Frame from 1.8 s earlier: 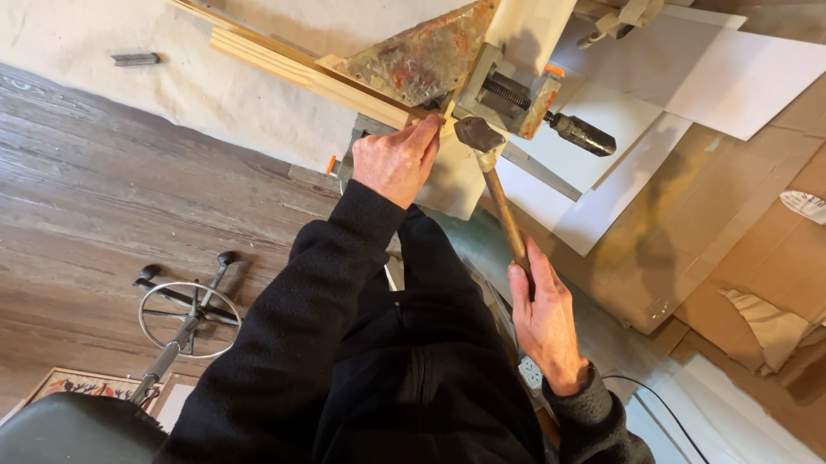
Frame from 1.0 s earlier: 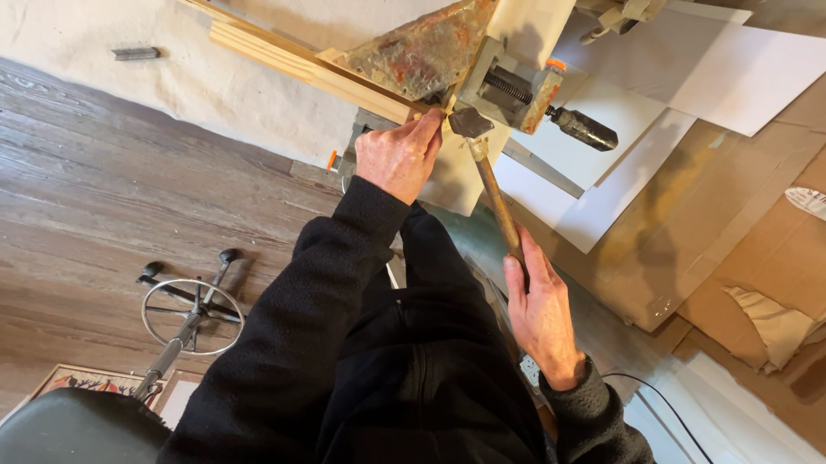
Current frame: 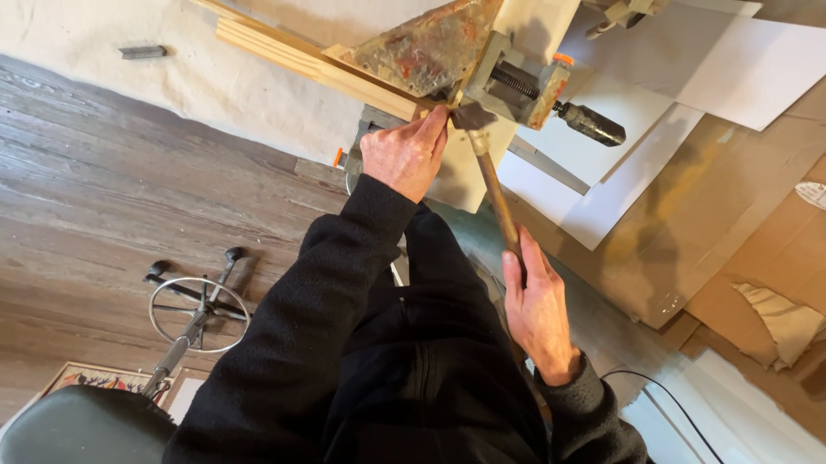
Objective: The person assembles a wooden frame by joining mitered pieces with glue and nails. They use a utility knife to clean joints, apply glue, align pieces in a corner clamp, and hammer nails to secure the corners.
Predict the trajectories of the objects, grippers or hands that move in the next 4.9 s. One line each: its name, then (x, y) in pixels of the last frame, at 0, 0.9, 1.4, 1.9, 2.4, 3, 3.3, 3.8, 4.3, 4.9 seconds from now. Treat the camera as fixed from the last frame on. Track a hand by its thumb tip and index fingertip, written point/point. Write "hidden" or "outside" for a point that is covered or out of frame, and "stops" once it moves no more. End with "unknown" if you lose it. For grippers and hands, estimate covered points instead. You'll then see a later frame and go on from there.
wooden-handled hammer: (494, 188) (552, 210) (536, 214) (516, 166) (488, 172) (563, 168) (552, 158) (668, 17) hidden hidden
left hand: (445, 123)/(444, 111) (447, 118)/(445, 72) (447, 110)/(460, 1) (440, 108)/outside (443, 111)/outside (445, 105)/(456, 1) (442, 108)/outside (455, 140)/(446, 21) (389, 228)/(364, 215) (373, 218)/(356, 238)
right hand: (511, 256)/(523, 225) (543, 290)/(557, 257) (530, 289)/(530, 274) (502, 244)/(504, 234) (501, 241)/(507, 235) (523, 244)/(525, 232) (522, 236)/(525, 228) (673, 98)/(687, 78) unknown

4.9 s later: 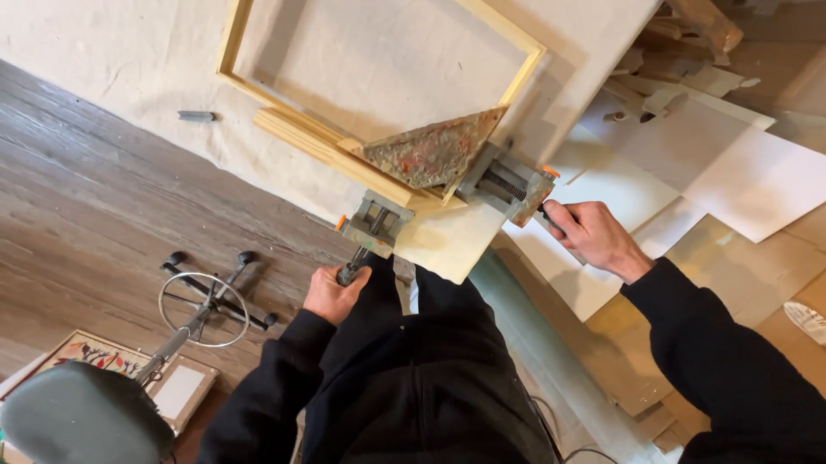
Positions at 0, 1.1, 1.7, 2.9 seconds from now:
black clamp screw handle: (565, 231) (582, 211) (583, 218) (558, 197)
left hand: (366, 271)/(350, 287) (353, 280)/(363, 278) (360, 291)/(339, 277) (427, 192)/(402, 115)
right hand: (548, 208)/(566, 243) (594, 206)/(585, 213) (597, 203)/(580, 230) (563, 211)/(596, 181)

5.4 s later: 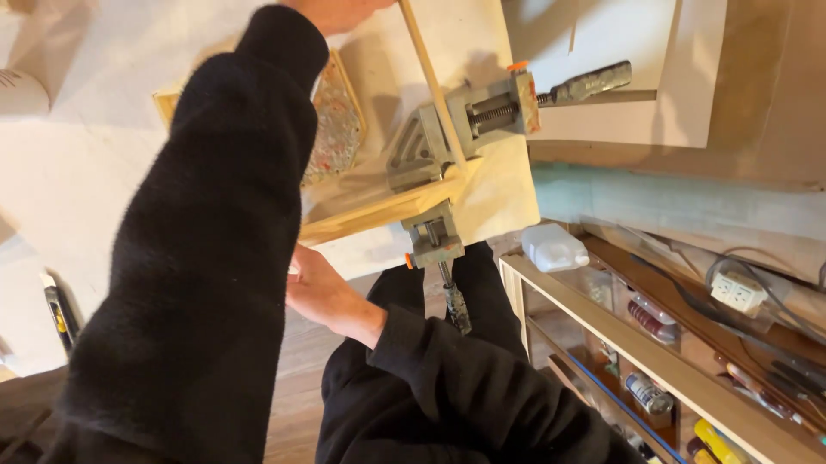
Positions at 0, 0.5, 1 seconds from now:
paint-stained triangular metal plate: (330, 126) (330, 126) (310, 108)
right hand: (257, 278)/(255, 240) (287, 323)/(274, 308) (440, 42)/(442, 16)

